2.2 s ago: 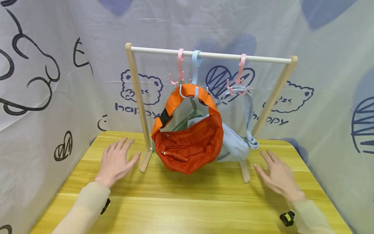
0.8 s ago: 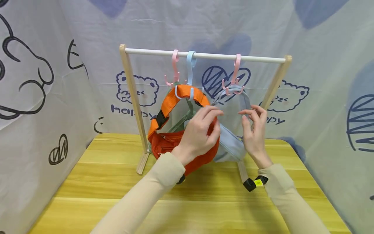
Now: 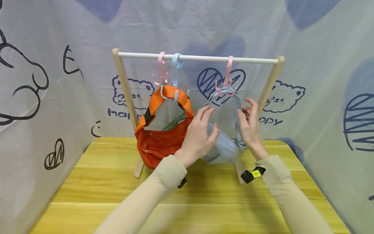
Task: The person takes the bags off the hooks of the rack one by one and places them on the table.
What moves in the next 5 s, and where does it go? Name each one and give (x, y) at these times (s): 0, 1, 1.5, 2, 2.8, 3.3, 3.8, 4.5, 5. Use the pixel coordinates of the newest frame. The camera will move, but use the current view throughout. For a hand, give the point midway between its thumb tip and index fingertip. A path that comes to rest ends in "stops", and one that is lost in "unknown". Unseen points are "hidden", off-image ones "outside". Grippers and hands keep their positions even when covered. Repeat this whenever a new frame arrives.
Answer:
light blue waist bag: (222, 143) (221, 148) (223, 147) (222, 147) (222, 145) (220, 141) (222, 139) (221, 151) (223, 163)
blue plastic hook: (176, 77) (168, 77) stops
left hand: (213, 116) (216, 97) (220, 100) (220, 98) (220, 95) (225, 91) (224, 84) (230, 97) (234, 111)
right hand: (238, 105) (235, 111) (238, 101) (238, 97) (238, 92) (237, 91) (234, 86) (235, 118) (232, 148)

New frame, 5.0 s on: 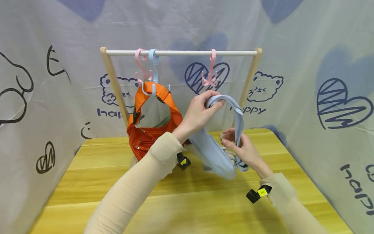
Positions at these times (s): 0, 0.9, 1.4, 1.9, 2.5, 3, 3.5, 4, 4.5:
light blue waist bag: (213, 151) (211, 157) (214, 160) (218, 176) (219, 179) (221, 180) (218, 181) (220, 183) (225, 182)
orange waist bag: (153, 136) (153, 137) (154, 137) (169, 125) stops
left hand: (220, 101) (215, 110) (208, 116) (204, 131) (204, 152) (201, 168) (199, 175) (196, 172) (198, 162)
right hand: (221, 137) (219, 168) (230, 163) (239, 159) (238, 158) (239, 159) (233, 165) (235, 164) (241, 155)

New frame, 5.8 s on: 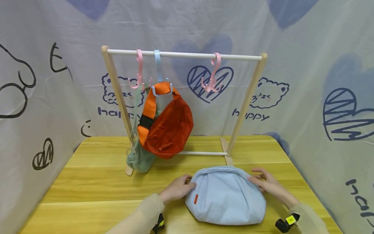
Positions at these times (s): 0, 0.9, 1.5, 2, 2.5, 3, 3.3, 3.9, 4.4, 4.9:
light blue waist bag: (226, 196) (238, 195) (244, 194) (249, 195) (250, 200) stops
left hand: (194, 177) (206, 177) (211, 177) (214, 178) (209, 170) (190, 143) (175, 127) (156, 96) (157, 90) (165, 93)
right hand: (245, 171) (256, 174) (262, 173) (266, 172) (257, 163) (231, 151) (215, 147) (196, 140) (192, 140) (189, 138)

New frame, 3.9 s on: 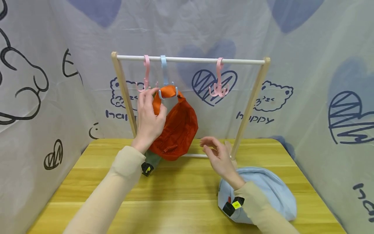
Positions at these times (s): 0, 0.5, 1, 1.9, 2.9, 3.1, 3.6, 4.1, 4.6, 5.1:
orange waist bag: (175, 130) (176, 130) (177, 131) (186, 139) (185, 140) (185, 144) (182, 142) (180, 142) (178, 139) (180, 142)
blue plastic hook: (165, 77) (165, 77) (170, 77) (185, 78) stops
left hand: (161, 98) (163, 93) (170, 96) (178, 97) (178, 101) (179, 101) (179, 105) (172, 98) (172, 86) (176, 86)
right hand: (200, 142) (196, 141) (194, 140) (202, 107) (194, 96) (192, 98) (191, 99) stops

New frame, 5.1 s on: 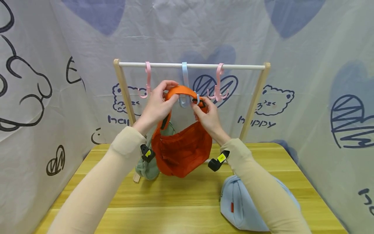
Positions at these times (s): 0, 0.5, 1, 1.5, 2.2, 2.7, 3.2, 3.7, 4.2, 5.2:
orange waist bag: (182, 147) (183, 149) (182, 147) (182, 146) (184, 143) (186, 139) (186, 143) (187, 150) (191, 158) (198, 179)
left hand: (178, 91) (179, 99) (178, 100) (177, 102) (178, 102) (178, 101) (179, 104) (179, 115) (178, 132) (175, 171)
right hand: (191, 104) (191, 104) (190, 101) (192, 98) (192, 93) (189, 88) (188, 93) (191, 103) (200, 112) (208, 136)

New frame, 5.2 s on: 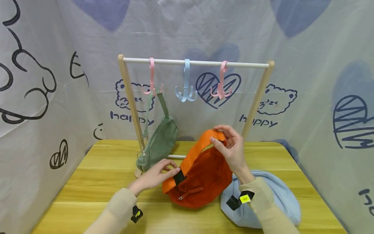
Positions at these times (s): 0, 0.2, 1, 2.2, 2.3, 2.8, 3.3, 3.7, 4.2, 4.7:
orange waist bag: (199, 175) (200, 177) (201, 180) (198, 170) (198, 170) (197, 171) (197, 170) (195, 178) (191, 195) (189, 198)
left hand: (177, 168) (178, 173) (181, 175) (176, 170) (176, 170) (175, 173) (174, 170) (171, 171) (170, 182) (181, 189)
right hand: (210, 133) (210, 137) (214, 147) (224, 156) (223, 156) (220, 158) (215, 161) (213, 164) (209, 171) (207, 176)

